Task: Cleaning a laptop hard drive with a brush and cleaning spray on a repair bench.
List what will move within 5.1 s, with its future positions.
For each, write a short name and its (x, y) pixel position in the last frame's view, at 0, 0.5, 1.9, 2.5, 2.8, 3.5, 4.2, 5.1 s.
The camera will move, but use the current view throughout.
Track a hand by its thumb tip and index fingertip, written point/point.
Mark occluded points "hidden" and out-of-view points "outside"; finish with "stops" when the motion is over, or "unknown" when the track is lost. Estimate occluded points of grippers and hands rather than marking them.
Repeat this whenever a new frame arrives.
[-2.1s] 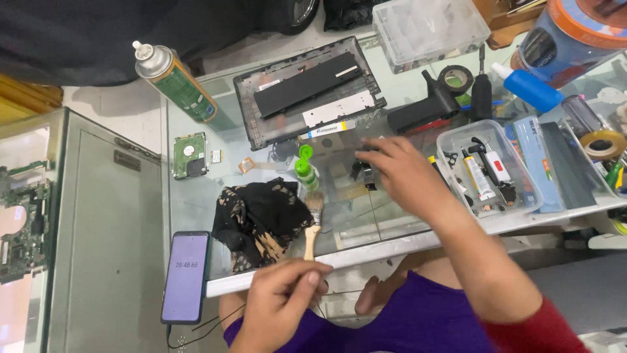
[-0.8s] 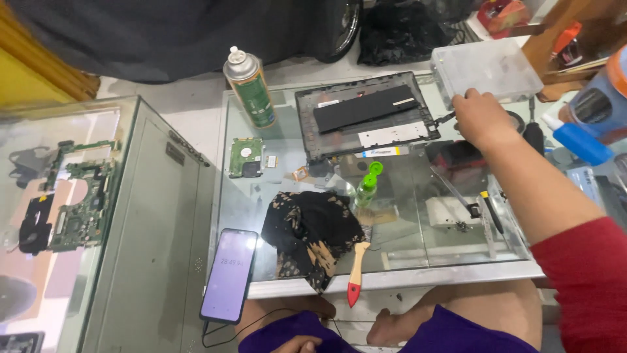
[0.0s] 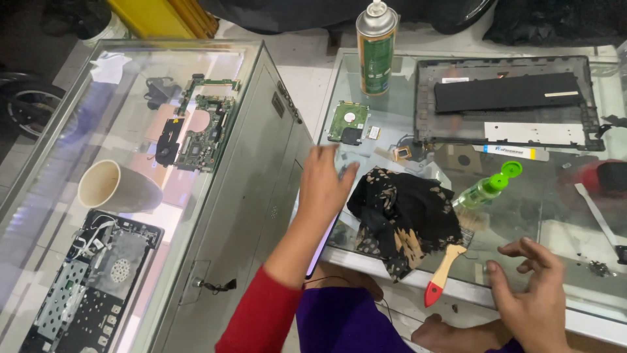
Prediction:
laptop hard drive: (348, 124) (352, 112) (381, 235) (379, 231) (379, 231) (383, 233) (380, 237) (428, 266)
left hand: (355, 163)/(338, 146) (363, 134)/(336, 110) (362, 253)/(385, 222) (353, 247)/(380, 221) (353, 246)/(381, 219) (356, 248)/(382, 221) (358, 249)/(382, 223) (423, 295)/(419, 245)
right hand: (494, 268)/(526, 241) (505, 265)/(528, 236) (442, 141)/(426, 144) (439, 133)/(425, 141) (433, 151)/(417, 149) (427, 155)/(413, 152) (414, 152)/(410, 148) (594, 270)/(592, 257)

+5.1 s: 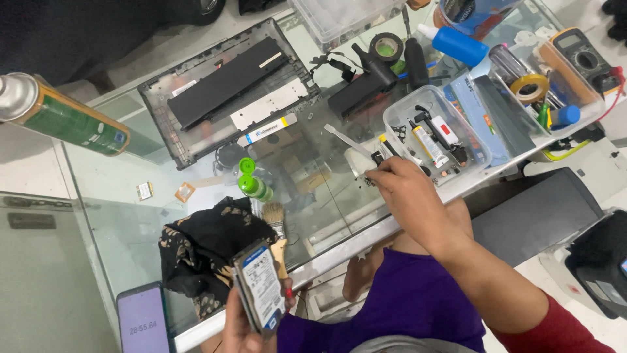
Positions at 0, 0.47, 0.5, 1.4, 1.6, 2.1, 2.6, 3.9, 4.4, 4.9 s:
laptop hard drive: (261, 287) (299, 226) (296, 219) (332, 197) (333, 194) (321, 198) (322, 200) (348, 218) (334, 213) (304, 216)
small green flip-cap bottle: (255, 186) (255, 186) (255, 186) (254, 185) (213, 181) (81, 192) (96, 188) stops
left hand: (253, 335)/(244, 274) (326, 259)/(274, 219) (331, 250)/(269, 212) (275, 189)/(252, 172) (235, 179)/(209, 166) (99, 186)/(83, 194) (91, 238)/(28, 243) (347, 259)/(343, 252) (361, 252)/(332, 226) (284, 256)/(269, 245)
right hand: (375, 181)/(369, 172) (358, 193)/(329, 184) (352, 199)/(317, 190) (379, 168)/(327, 172) (380, 167)/(330, 167) (330, 202)/(323, 187) (330, 204)/(321, 188) (411, 187)/(342, 193) (377, 202)/(324, 194) (334, 216)/(331, 175)

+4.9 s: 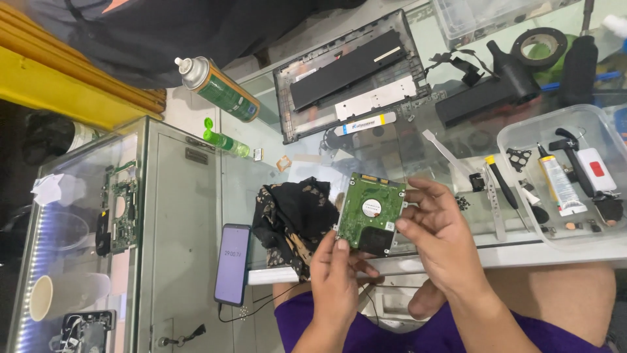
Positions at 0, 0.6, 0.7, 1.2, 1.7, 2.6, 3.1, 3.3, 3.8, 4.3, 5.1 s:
laptop hard drive: (371, 214) (395, 220) (394, 218) (393, 218) (409, 217) (417, 209) (413, 213) (429, 209) (425, 205) (407, 218) (414, 214)
green and orange spray can: (220, 90) (220, 90) (220, 90) (220, 90) (220, 90) (220, 90) (220, 95) (222, 93) (162, 126) (356, 293) (327, 207)
left hand: (342, 243)/(336, 229) (369, 250)/(374, 264) (369, 250)/(372, 268) (369, 244)/(370, 260) (405, 257)/(406, 243) (322, 216)/(328, 223) (221, 80)/(155, 73) (218, 72)/(186, 79) (100, 135)/(35, 115) (382, 275)/(381, 223) (337, 184)/(280, 132)
right hand: (398, 224)/(410, 183) (422, 210)/(428, 208) (429, 201)/(396, 202) (427, 206)/(402, 206) (464, 195)/(392, 174) (463, 193)/(405, 169) (461, 195)/(402, 173) (480, 195)/(417, 167) (476, 192)/(414, 167) (448, 193)/(387, 188) (455, 185)/(389, 183)

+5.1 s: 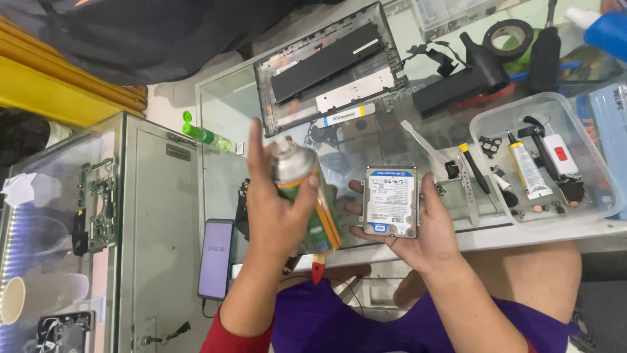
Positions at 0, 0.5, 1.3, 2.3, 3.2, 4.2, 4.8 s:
laptop hard drive: (391, 202) (400, 194) (400, 194) (373, 223) (370, 230) (371, 224) (364, 223)
green and orange spray can: (306, 198) (309, 129) stops
wooden brush with red tip: (318, 265) (318, 265) (324, 223) (326, 220) (338, 226) (323, 263) (333, 257)
left hand: (314, 174)/(255, 123) (317, 118)/(265, 92) (328, 263)/(328, 224) (341, 219)/(342, 210) (352, 225)/(352, 223) (346, 255)/(345, 256) (353, 253)/(351, 260)
right hand: (429, 173)/(367, 173) (443, 170)/(385, 160) (443, 169)/(382, 163) (403, 181)/(356, 191) (412, 187)/(347, 196) (409, 181)/(356, 190) (404, 183)/(348, 194)

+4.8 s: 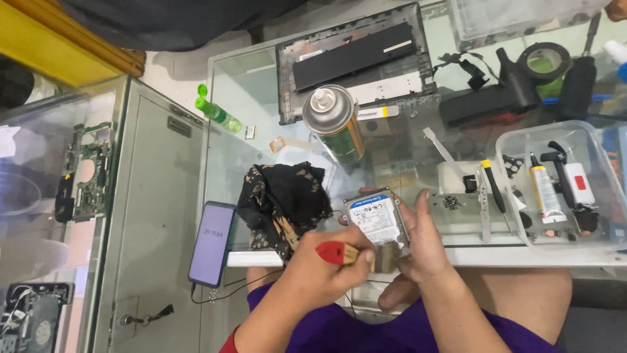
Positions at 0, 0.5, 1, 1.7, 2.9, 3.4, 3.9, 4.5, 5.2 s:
wooden brush with red tip: (355, 255) (366, 237) (317, 233) (363, 263) (363, 255) (337, 254) (326, 244) (344, 246) (299, 228)
left hand: (371, 253)/(366, 259) (381, 240)/(374, 231) (332, 225)/(334, 224) (386, 267)/(367, 267) (378, 255)/(377, 251) (352, 246)/(350, 252) (352, 246)/(345, 234) (370, 246)/(356, 237) (312, 227)/(308, 212)
right hand: (425, 188)/(363, 192) (430, 195)/(380, 191) (434, 185)/(375, 188) (428, 195)/(363, 193) (435, 191)/(370, 189) (430, 189)/(364, 188) (433, 187)/(368, 190) (434, 195)/(365, 190) (451, 191)/(380, 187)

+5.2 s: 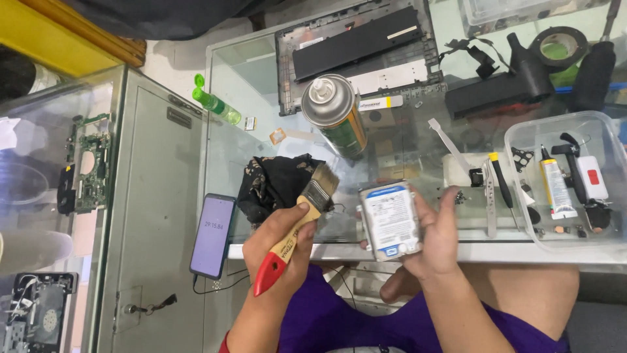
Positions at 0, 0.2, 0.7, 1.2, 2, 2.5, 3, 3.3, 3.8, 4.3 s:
laptop hard drive: (391, 221) (450, 210) (421, 207) (401, 207) (402, 208) (391, 217) (393, 220) (418, 210) (410, 217) (430, 214)
wooden brush with red tip: (297, 227) (349, 241) (362, 227) (365, 220) stops
black patterned cloth: (278, 186) (278, 186) (278, 186) (282, 193) (334, 209) (335, 219) (335, 227) (339, 217) (335, 216) (342, 224)
left hand: (310, 227)/(306, 211) (347, 242)/(361, 226) (348, 243)/(376, 214) (303, 195)/(276, 181) (400, 248)/(405, 222) (392, 271)/(400, 239) (399, 307)/(415, 268) (418, 261)/(412, 211) (412, 266)/(402, 214) (433, 302)/(429, 250)
right hand: (455, 188)/(382, 184) (529, 207)/(453, 168) (491, 195)/(421, 172) (469, 199)/(418, 164) (437, 190)/(389, 168) (452, 195)/(379, 183) (449, 196)/(382, 181) (446, 204)/(389, 191) (442, 203)/(396, 172) (486, 198)/(438, 161)

